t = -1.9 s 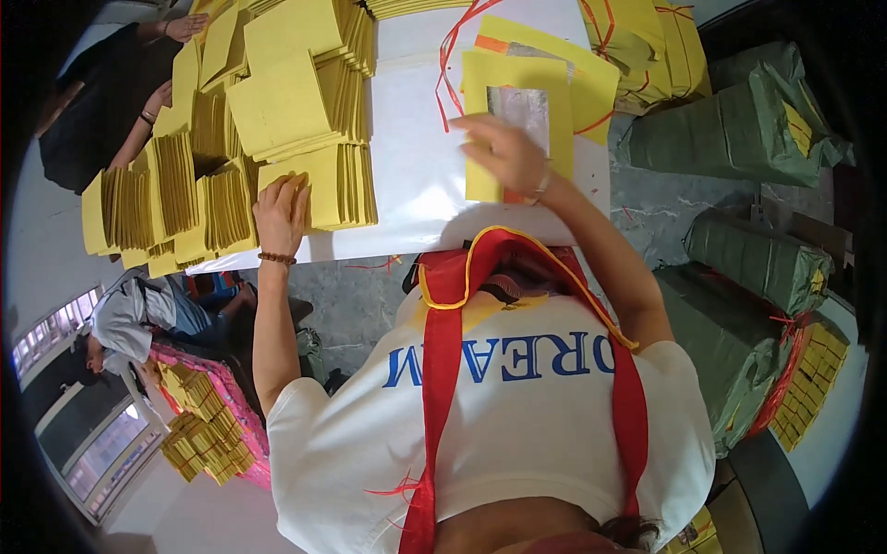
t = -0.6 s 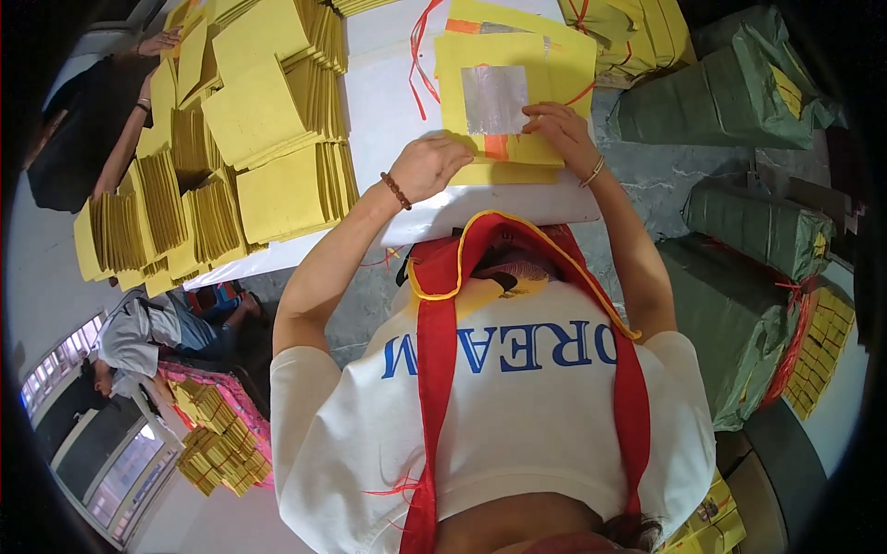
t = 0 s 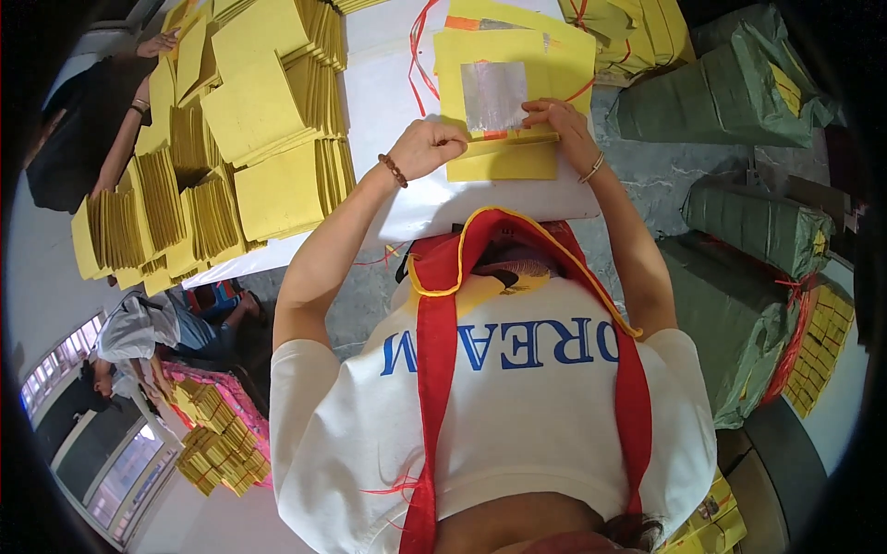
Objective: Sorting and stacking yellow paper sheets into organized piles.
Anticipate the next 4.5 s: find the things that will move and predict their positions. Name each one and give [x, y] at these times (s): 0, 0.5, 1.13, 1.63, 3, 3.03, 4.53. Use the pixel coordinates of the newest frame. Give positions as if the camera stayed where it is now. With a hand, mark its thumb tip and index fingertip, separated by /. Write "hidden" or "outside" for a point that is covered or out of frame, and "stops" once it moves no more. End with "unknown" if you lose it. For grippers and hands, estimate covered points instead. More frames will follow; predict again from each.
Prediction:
yellow joss paper packet with silver foil: [495, 97] [495, 95] [498, 114] [498, 122] [491, 115] [490, 116] [271, 194]
left hand: [461, 147]/[462, 146] [460, 138]/[460, 140] [445, 151]/[464, 135] [451, 142]/[448, 138] [511, 168]/[512, 125] [507, 165]/[508, 122] [261, 222]/[275, 187]
right hand: [549, 110]/[528, 119] [540, 122]/[529, 110] [554, 155]/[545, 139] [535, 152]/[536, 139] [511, 161]/[521, 122] [509, 162]/[519, 123] unknown

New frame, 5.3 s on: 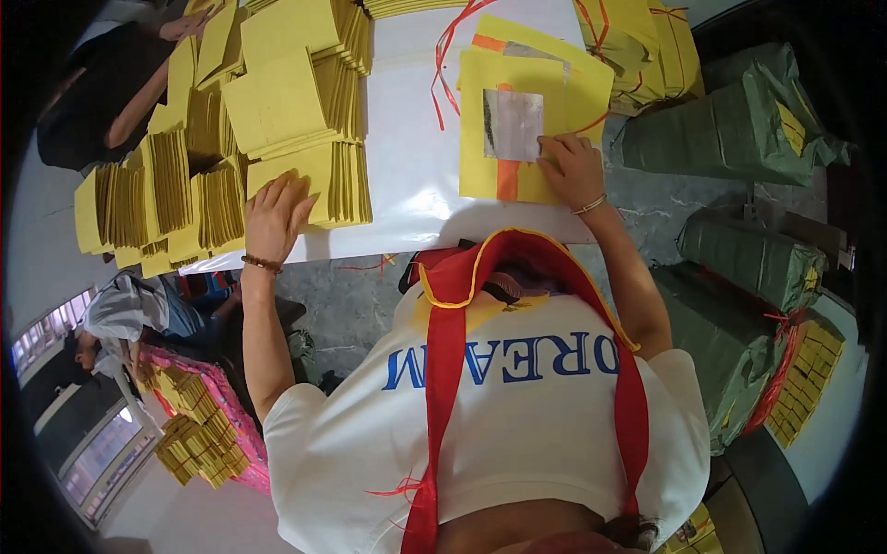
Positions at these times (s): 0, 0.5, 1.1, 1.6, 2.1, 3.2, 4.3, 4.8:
left hand: [305, 201]/[300, 183] [451, 150]/[485, 133] [462, 135]/[478, 118] [452, 150]/[475, 131] [482, 189]/[503, 159] [493, 171]/[490, 170] stops
right hand: [545, 163]/[542, 144] [557, 149]/[547, 138] [565, 161]/[548, 135] [559, 161]/[551, 138] [554, 167]/[547, 142] [561, 182]/[551, 157] [565, 195]/[553, 149] [560, 182]/[554, 148]

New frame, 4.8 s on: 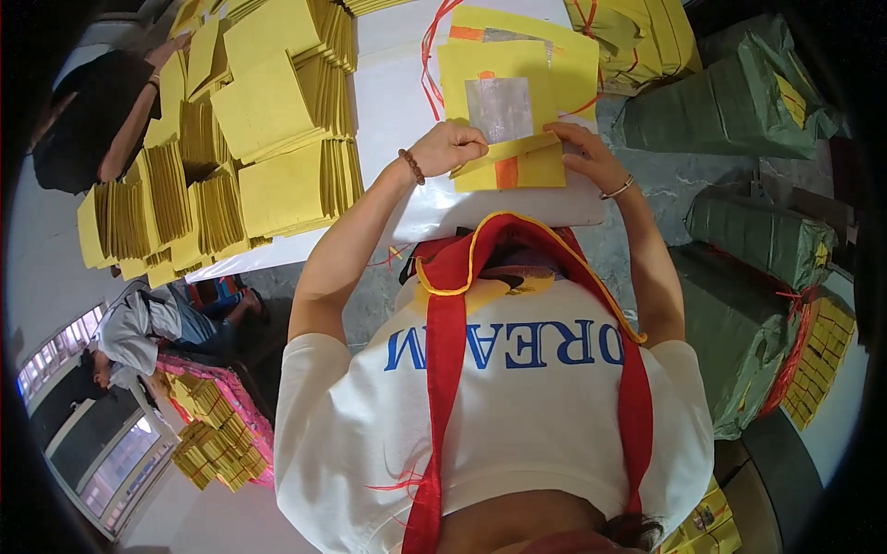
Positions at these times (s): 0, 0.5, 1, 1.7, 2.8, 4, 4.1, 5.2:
yellow joss paper packet with silver foil: [500, 111] [501, 108] [508, 144] [505, 127] [502, 124] [497, 123] [497, 122] [288, 190]
left hand: [483, 152]/[481, 155] [458, 181]/[468, 115] [454, 174]/[477, 159] [463, 134]/[458, 130] [516, 166]/[525, 128] [514, 152]/[520, 118] [513, 151]/[518, 118] [308, 219]/[297, 181]
right hand: [557, 164]/[548, 129] [552, 141]/[550, 129] [556, 172]/[542, 152] [545, 148]/[559, 115] [538, 148]/[548, 119] [538, 178]/[551, 137] [538, 178]/[553, 137] [539, 181]/[523, 154]

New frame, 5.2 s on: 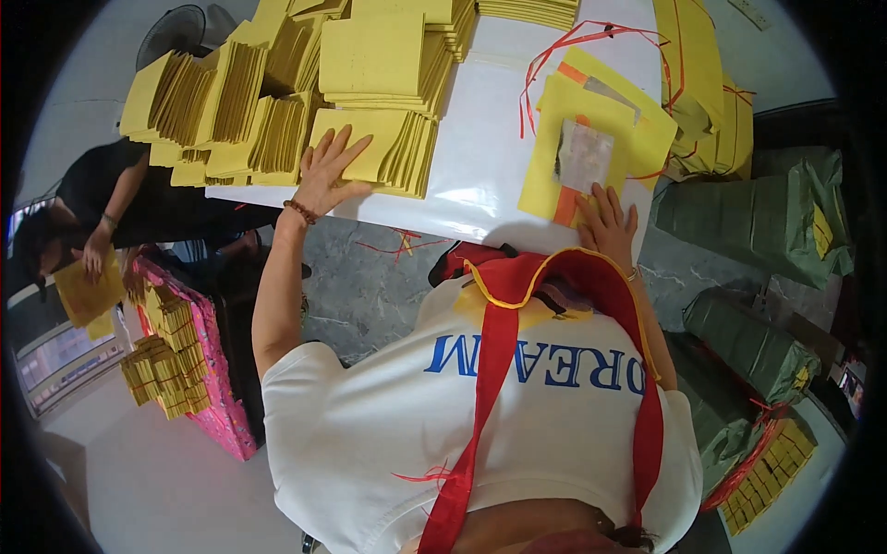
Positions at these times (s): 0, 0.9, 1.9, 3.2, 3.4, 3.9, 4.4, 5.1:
yellow joss paper packet with silver foil: [355, 144] [341, 132] [334, 136] stops
yellow joss paper packet with silver foil: [581, 154] [581, 154] [581, 151] [566, 173] stops
left hand: [364, 179]/[367, 140] [374, 159]/[362, 119] [525, 162]/[550, 152] [522, 172]/[517, 164] [522, 169]/[516, 151] [574, 197]/[586, 168] [563, 209]/[576, 174] [559, 211]/[574, 169]
right hand: [584, 227]/[580, 198] [598, 214]/[598, 188] [623, 197]/[613, 177] [597, 203]/[607, 183] [596, 200]/[604, 182] [596, 200]/[605, 183] [570, 197]/[585, 165] [575, 190]/[592, 163]

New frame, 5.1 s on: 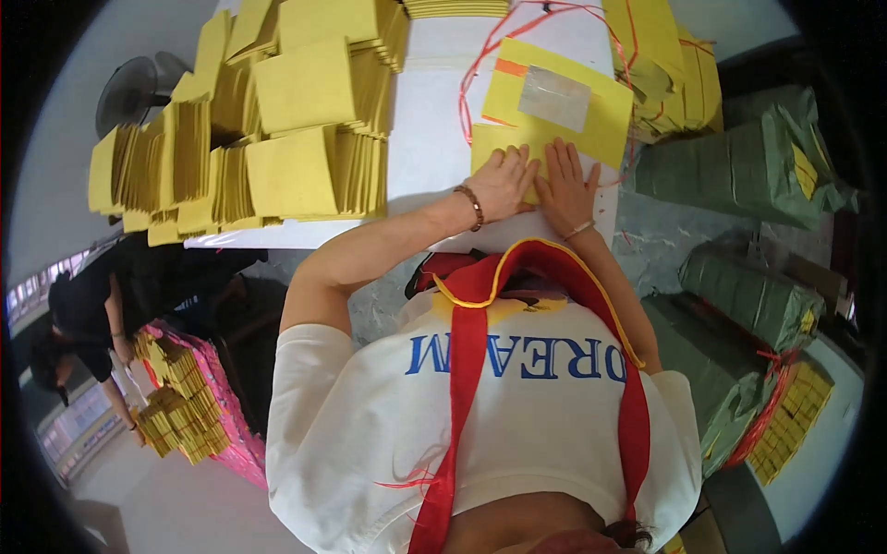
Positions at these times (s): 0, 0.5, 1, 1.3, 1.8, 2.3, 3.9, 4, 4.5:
yellow joss paper packet with silver foil: [521, 163] [526, 152] [342, 178] [287, 179] [316, 174] [314, 176] hidden hidden hidden
stack of folded yellow paper packets: [319, 175] [319, 175] [319, 175] [319, 175] [330, 179] [331, 180] [479, 184] [484, 174] [485, 178]
left hand: [525, 202]/[531, 156] [526, 179]/[536, 155] [331, 199]/[331, 167] [274, 203]/[287, 171] [305, 201]/[327, 171] [301, 195]/[280, 177] [441, 228]/[434, 156] [448, 233]/[443, 162] [453, 217]/[446, 159]
right hand: [537, 177]/[550, 146] [567, 185]/[585, 153] [571, 182]/[591, 150] [486, 196]/[479, 171] [339, 167]/[377, 141] [344, 179]/[392, 146] [491, 230]/[530, 148] [501, 224]/[531, 146] [501, 216]/[525, 154]

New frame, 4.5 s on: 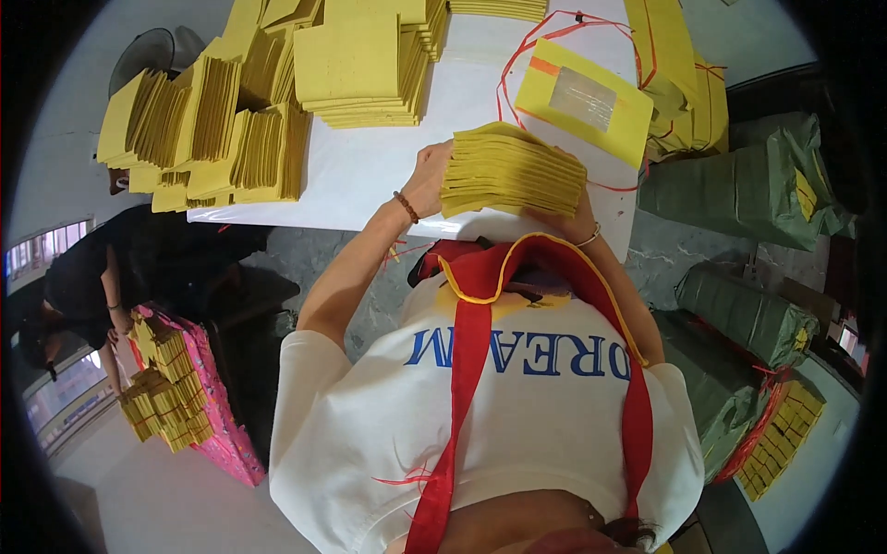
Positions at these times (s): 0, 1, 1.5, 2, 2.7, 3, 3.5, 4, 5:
left hand: [478, 209]/[478, 150] [455, 214]/[457, 195] [452, 214]/[452, 194] [450, 217]/[454, 195] [455, 230]/[462, 204] [462, 222]/[469, 195] [464, 219]/[472, 194] [466, 220]/[467, 195] [467, 212]/[478, 127]

